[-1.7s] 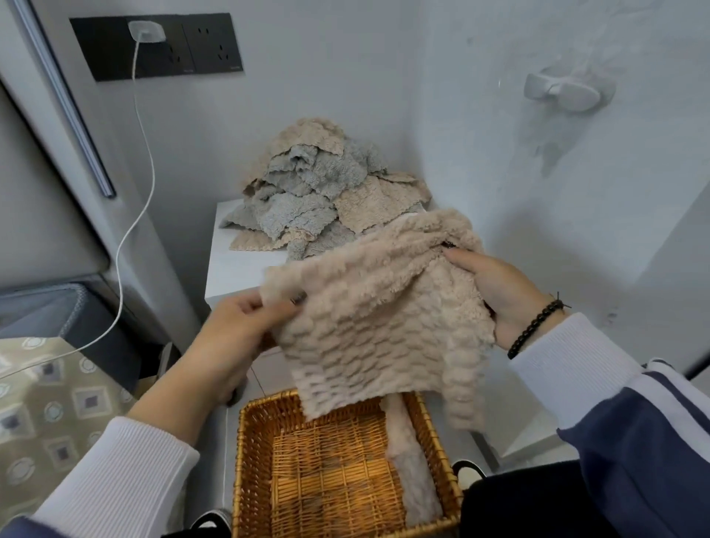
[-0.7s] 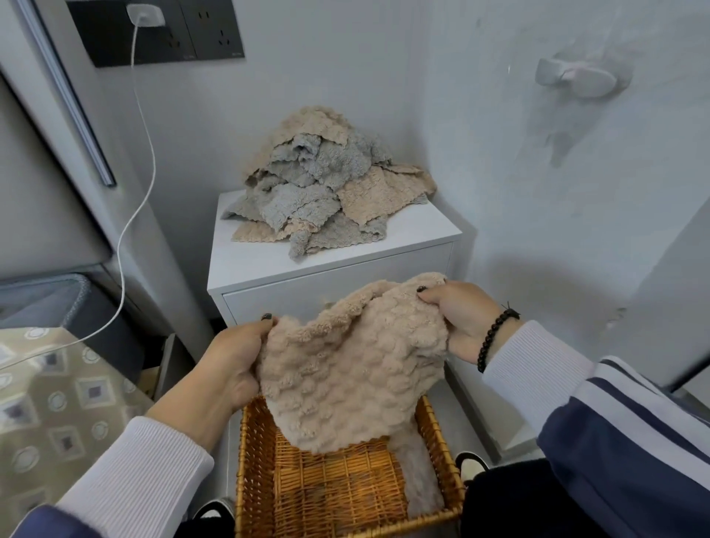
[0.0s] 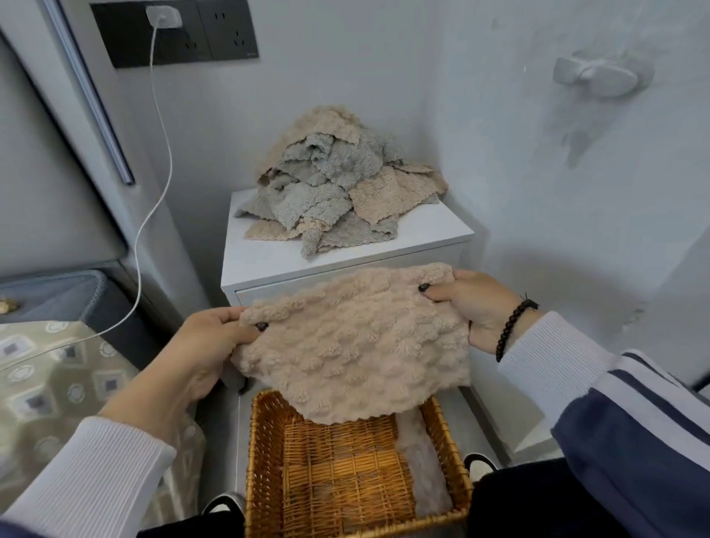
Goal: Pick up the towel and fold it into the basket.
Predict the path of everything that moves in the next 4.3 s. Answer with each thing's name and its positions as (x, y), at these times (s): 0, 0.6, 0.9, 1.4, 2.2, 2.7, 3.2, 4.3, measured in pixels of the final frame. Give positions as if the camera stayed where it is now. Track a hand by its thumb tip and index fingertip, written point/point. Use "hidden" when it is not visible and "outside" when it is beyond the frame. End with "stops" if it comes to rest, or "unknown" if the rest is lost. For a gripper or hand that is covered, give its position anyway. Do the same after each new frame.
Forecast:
beige textured towel: (357, 342) (337, 297) (348, 309) (349, 308) (342, 321) (317, 273) (337, 283) (343, 278)
left hand: (258, 336)/(265, 323) (235, 294)/(249, 272) (243, 291)/(259, 280) (238, 292)/(223, 289) (255, 300)/(261, 303) (191, 264)/(196, 254) (218, 263)/(224, 259) (244, 264)/(249, 236)
right hand: (421, 297)/(421, 286) (445, 265)/(427, 259) (449, 270)/(433, 269) (453, 258)/(462, 249) (434, 281)/(414, 275) (439, 215)/(435, 222) (442, 215)/(437, 224) (424, 242)/(427, 232)

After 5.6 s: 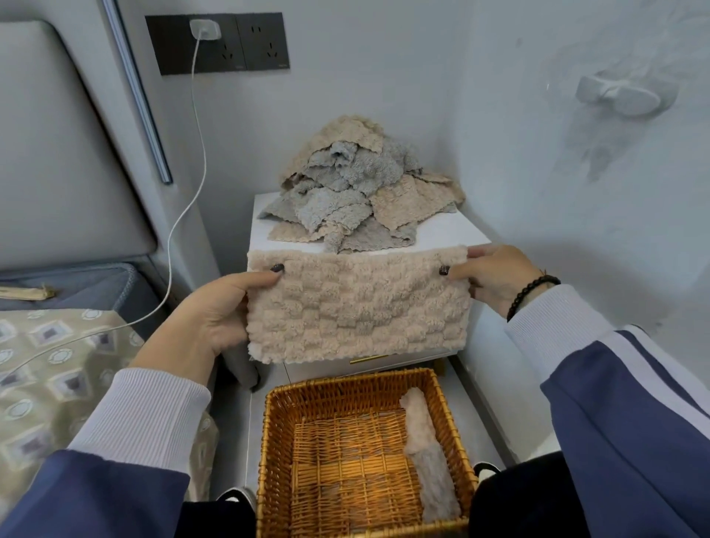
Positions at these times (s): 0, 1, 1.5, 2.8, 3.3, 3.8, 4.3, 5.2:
beige textured towel: (357, 305) (360, 314) (352, 337) (396, 336) (394, 327) (381, 312) (364, 294) (366, 330)
left hand: (285, 281)/(293, 278) (309, 265)/(326, 276) (336, 277)/(364, 286) (364, 316)/(358, 275) (375, 286)/(373, 289) (345, 279)/(360, 270) (328, 263)/(325, 259) (335, 335)/(348, 310)
right hand: (440, 277)/(446, 260) (412, 255)/(421, 247) (350, 300)/(359, 265) (420, 309)/(414, 290) (409, 283)/(417, 263) (420, 287)/(418, 251) (434, 245)/(401, 268) (400, 326)/(381, 294)

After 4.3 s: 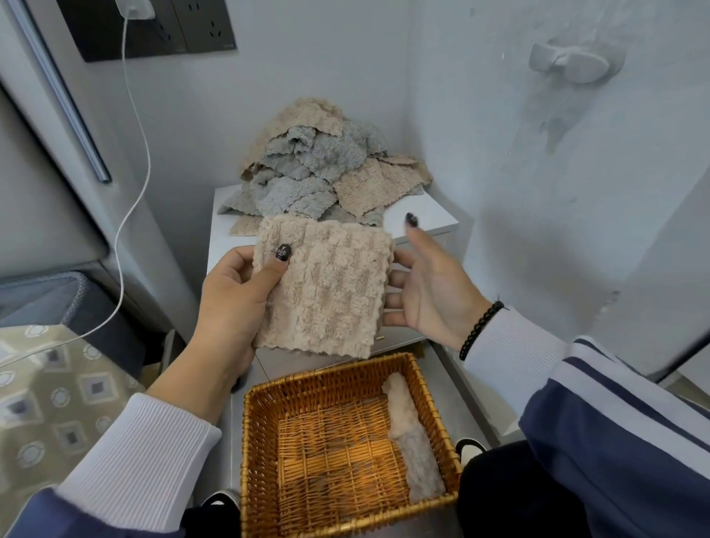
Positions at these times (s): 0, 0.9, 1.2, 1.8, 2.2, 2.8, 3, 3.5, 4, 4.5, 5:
beige textured towel: (324, 286) (330, 323) (325, 322) (340, 365) (363, 365) (373, 407) (367, 415) (359, 399) (383, 409) (389, 415) (391, 416)
left hand: (283, 256)/(279, 253) (293, 332)/(308, 304) (267, 343)/(284, 307) (312, 374)/(308, 332) (329, 372)/(330, 329) (336, 398)/(338, 384) (337, 402)/(339, 394) (366, 383)/(365, 391) (384, 381)/(389, 389) (388, 385)/(381, 395) (396, 379)/(394, 388)
right hand: (390, 229)/(360, 256) (361, 317)/(342, 285) (373, 316)/(341, 295) (349, 379)/(334, 318) (382, 384)/(368, 358) (373, 411)/(391, 374) (374, 424)/(382, 404) (362, 419)/(366, 405) (383, 421)/(389, 404) (393, 420)/(395, 414) (400, 423)/(398, 418)

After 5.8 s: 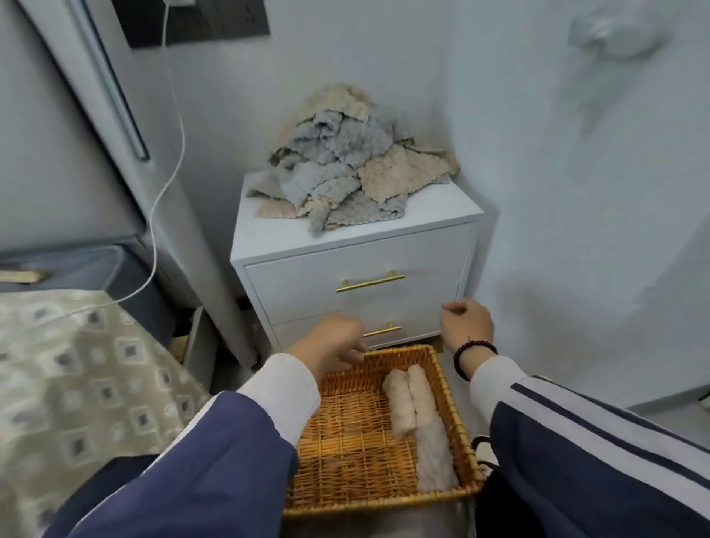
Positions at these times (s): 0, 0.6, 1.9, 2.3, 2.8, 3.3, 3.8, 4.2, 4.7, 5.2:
grey textured towel: (358, 140) (358, 140) (320, 124) (304, 165) (311, 228) (320, 259) (342, 295) (337, 265) (339, 279) (351, 285)
left hand: (358, 334)/(367, 342) (302, 258)/(319, 243) (279, 211)/(291, 197) (283, 184)/(297, 202) (292, 220)/(299, 194) (270, 219)/(286, 218) (304, 266)/(331, 282) (281, 278)/(297, 263) (240, 231)/(258, 242) (289, 233)/(309, 240)
right hand: (449, 315)/(441, 305) (368, 245)/(359, 240) (353, 106)/(341, 103) (315, 181)/(304, 182) (340, 194)/(346, 184) (363, 204)/(358, 212) (393, 205)/(386, 199) (400, 221)/(398, 193) (427, 200)/(436, 198) (414, 203)/(414, 205)

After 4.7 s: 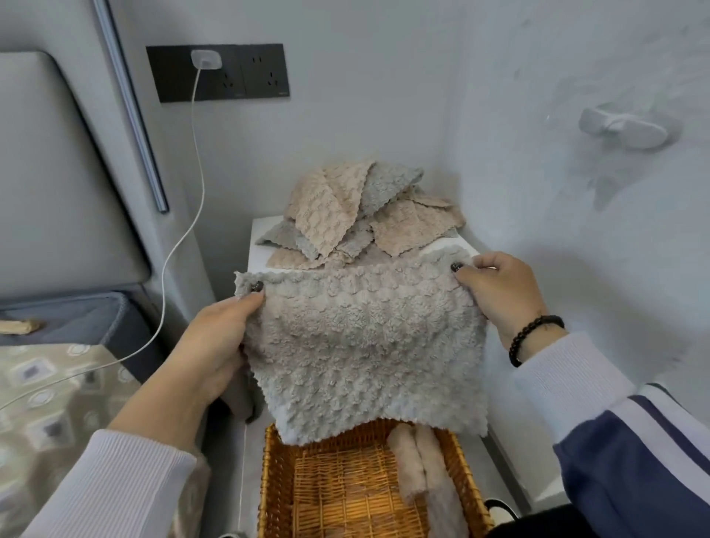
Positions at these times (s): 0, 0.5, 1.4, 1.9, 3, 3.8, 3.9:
grey textured towel: (366, 344) (381, 352) (400, 383) (398, 352) (375, 370) (374, 373) (354, 383)
left hand: (267, 292)/(283, 303) (317, 296)/(336, 303) (375, 295)/(400, 313) (366, 302)/(382, 302) (330, 321)/(330, 310) (323, 310)/(326, 291) (319, 304)/(319, 284)
right hand: (454, 266)/(463, 264) (444, 271)/(445, 273) (395, 316)/(369, 301) (430, 294)/(421, 269) (386, 300)/(396, 292) (385, 312)/(395, 288) (379, 342)/(372, 328)

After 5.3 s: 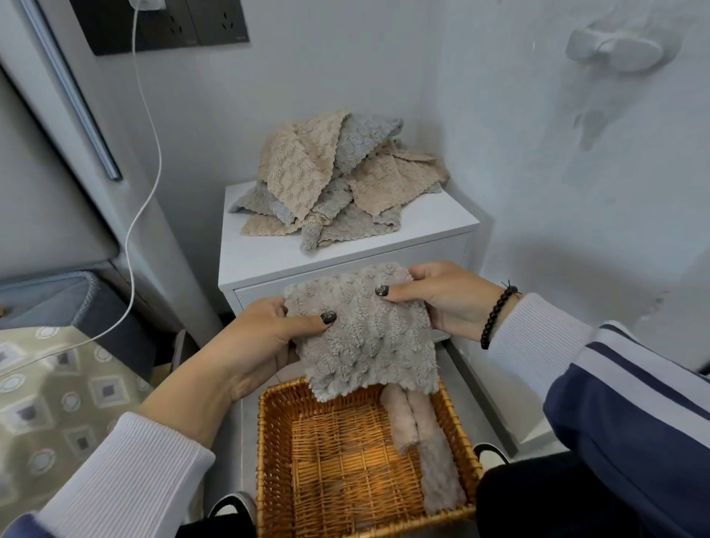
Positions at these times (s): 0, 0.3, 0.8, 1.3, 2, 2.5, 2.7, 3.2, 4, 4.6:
grey textured towel: (362, 332) (362, 343) (361, 299) (350, 289) (365, 330) (352, 318) (353, 316) (335, 307) (336, 312) (336, 303)
left hand: (328, 326)/(328, 318) (322, 307)/(328, 302) (310, 305)/(325, 266) (299, 287)/(323, 280) (301, 299)/(323, 272) (306, 293)/(324, 280) (305, 294)/(311, 288) (291, 276)/(306, 272) (300, 293)/(309, 279) (296, 287)/(309, 284)
right hand: (380, 297)/(376, 294) (383, 300)/(382, 295) (395, 283)/(370, 244) (414, 289)/(391, 289) (402, 266)/(388, 261) (391, 266)/(383, 269) (383, 284)/(385, 289) (368, 255)/(360, 270) (363, 287)/(361, 267) (370, 297)/(364, 278)

